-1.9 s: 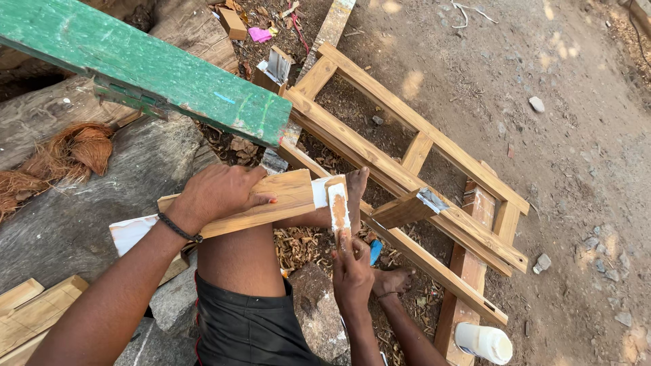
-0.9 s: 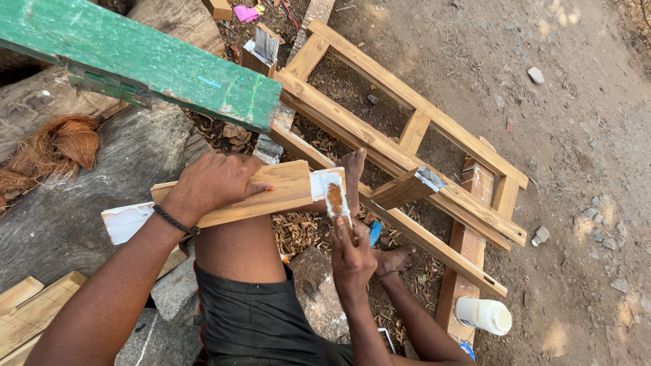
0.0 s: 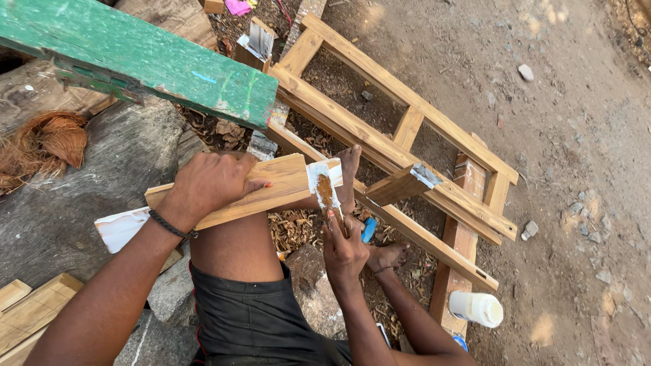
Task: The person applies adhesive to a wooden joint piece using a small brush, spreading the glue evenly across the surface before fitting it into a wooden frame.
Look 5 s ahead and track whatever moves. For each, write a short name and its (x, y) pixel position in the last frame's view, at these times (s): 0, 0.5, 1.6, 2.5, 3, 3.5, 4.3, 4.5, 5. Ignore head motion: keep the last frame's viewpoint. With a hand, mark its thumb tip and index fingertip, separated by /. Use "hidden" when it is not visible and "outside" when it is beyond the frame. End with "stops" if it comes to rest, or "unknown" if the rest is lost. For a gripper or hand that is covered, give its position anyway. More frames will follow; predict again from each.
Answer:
short wooden plank with glued tenons: (222, 197) (222, 196) (221, 198) (225, 198) (222, 197) (226, 194) (203, 202) (208, 202) (208, 207)
flat wooden glue spreader stick: (331, 205) (370, 190) (328, 197) (340, 210) (379, 207) (397, 212) (353, 195) (321, 193) (340, 204)
left hand: (268, 184)/(242, 165) (268, 182)/(239, 165) (269, 182)/(239, 165) (267, 181)/(241, 161) (257, 203)/(233, 164) (253, 212)/(232, 158) (234, 207)/(214, 186) (239, 210)/(223, 187) (243, 210)/(225, 189)
right hand: (326, 226)/(333, 211) (358, 215)/(369, 206) (326, 218)/(334, 202) (334, 229)/(344, 217) (368, 233)/(378, 223) (380, 237)/(386, 239) (343, 232)/(350, 222) (317, 227)/(328, 211) (329, 232)/(342, 215)

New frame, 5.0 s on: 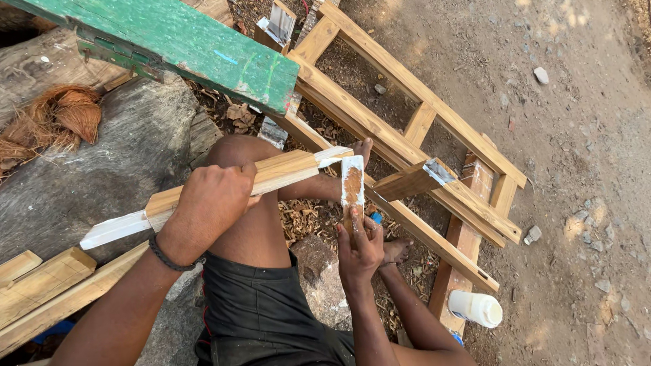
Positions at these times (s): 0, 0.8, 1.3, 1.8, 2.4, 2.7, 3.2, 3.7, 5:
short wooden plank with glued tenons: (224, 192) (222, 196) (209, 171) (212, 193) (211, 197) (215, 194) (215, 193) (217, 189) (224, 195)
flat wooden glue spreader stick: (353, 199) (382, 192) (393, 199) (342, 206) (322, 176) (365, 160) (316, 192) (323, 211) (332, 209)
left hand: (258, 198)/(242, 176) (257, 203)/(245, 180) (250, 184)/(214, 155) (261, 190)/(233, 176) (267, 195)/(231, 181) (261, 191)/(230, 178) (255, 190)/(231, 173) (254, 186)/(229, 172) (259, 185)/(231, 172)
right hand: (340, 227)/(354, 211) (366, 219)/(381, 210) (384, 233)/(389, 219) (343, 241)/(351, 222) (325, 209)/(331, 201) (361, 199)/(359, 195) (325, 220)/(316, 216) (341, 240)/(331, 239) (353, 236)/(342, 217)

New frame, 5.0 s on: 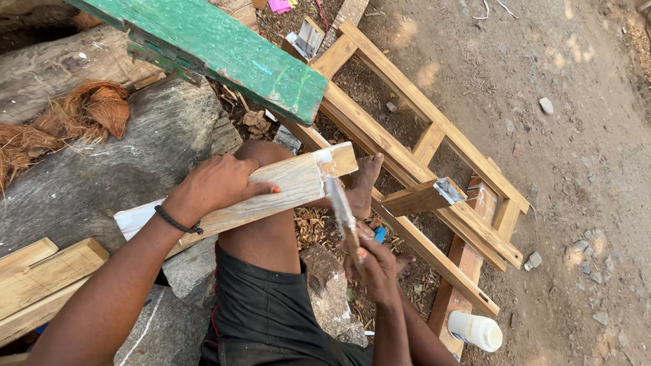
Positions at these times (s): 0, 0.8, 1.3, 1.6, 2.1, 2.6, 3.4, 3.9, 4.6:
flat wooden glue spreader stick: (345, 219) (362, 215) (344, 207) (378, 194) (339, 198) (396, 191) (393, 189) (351, 202) (388, 181)
right hand: (364, 247)/(355, 227) (354, 238)/(364, 227) (341, 229)/(348, 214) (370, 219)/(380, 207) (335, 224)/(342, 206) (379, 211)/(388, 205) (382, 215)/(386, 212) (352, 229)/(360, 217) (380, 210)/(385, 202)

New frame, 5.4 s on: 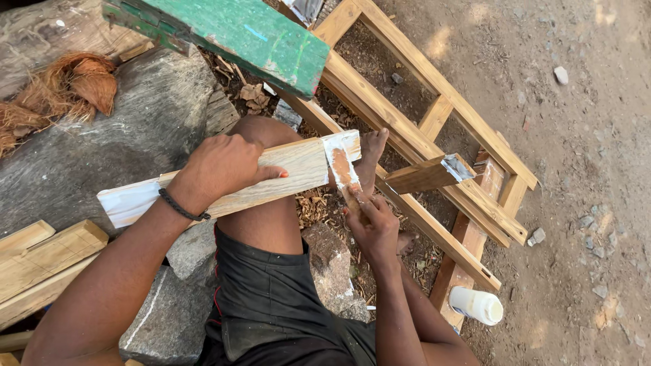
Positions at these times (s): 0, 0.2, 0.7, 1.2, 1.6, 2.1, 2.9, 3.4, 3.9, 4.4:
flat wooden glue spreader stick: (347, 179) (345, 185) (358, 177) (373, 178) (367, 197) (365, 194) (362, 204) (380, 215) (348, 207) (337, 209)
right hand: (351, 210)/(359, 195) (347, 221)/(355, 204) (360, 209)/(366, 210) (367, 210)/(378, 196) (363, 221)/(370, 212) (362, 217)/(367, 213) (378, 209)/(366, 203) (389, 219)/(381, 212) (351, 231)/(361, 216) (335, 233)/(348, 214)

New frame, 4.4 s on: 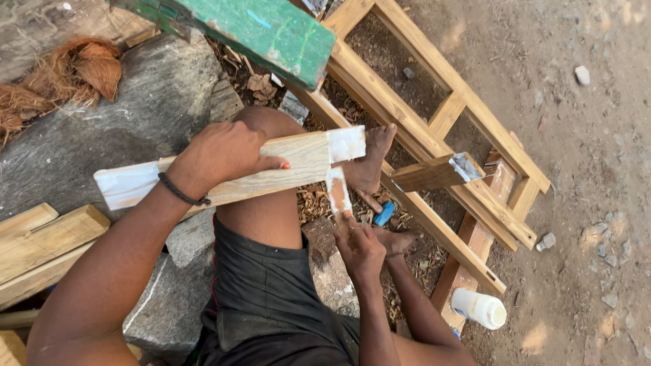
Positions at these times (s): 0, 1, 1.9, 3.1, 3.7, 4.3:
short wooden plank with glued tenons: (234, 170) (236, 169) (235, 172) (214, 160) (451, 215) (424, 211)
flat wooden glue spreader stick: (341, 206) (391, 199) (464, 261) (473, 304) (482, 332) (482, 332)
left hand: (285, 163)/(249, 149) (288, 166)/(252, 152) (297, 151)/(268, 137) (347, 181)/(320, 159) (448, 212)/(447, 191) (409, 244)/(419, 244)
right hand: (338, 230)/(351, 212) (381, 220)/(390, 220) (450, 278)/(462, 267) (473, 313)/(472, 320) (482, 281)/(481, 271) (463, 257)/(449, 214)

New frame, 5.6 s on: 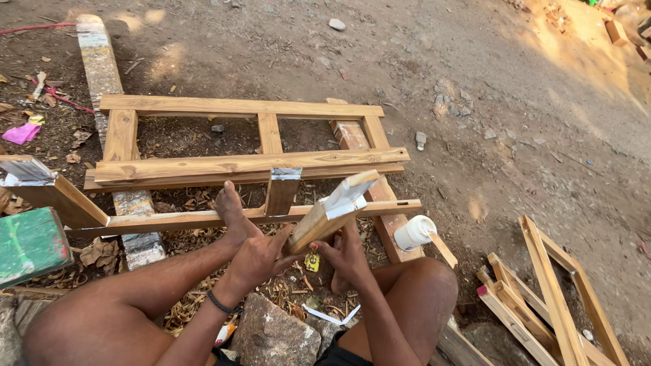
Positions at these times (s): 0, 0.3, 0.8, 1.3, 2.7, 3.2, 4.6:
short wooden plank with glued tenons: (323, 219) (332, 231) (382, 194) (467, 170) (432, 175) (487, 180) (442, 177)
left hand: (298, 259)/(288, 226) (303, 246)/(298, 221) (335, 227)/(332, 201) (242, 227)/(231, 206) (228, 229)/(217, 220) (231, 222)/(221, 213) (225, 225)/(215, 220)
right hand: (312, 245)/(331, 216) (296, 256)/(326, 224) (359, 208)/(394, 188) (439, 173)/(470, 172) (419, 179)/(446, 172) (465, 181)/(500, 182) (421, 183)/(448, 175)

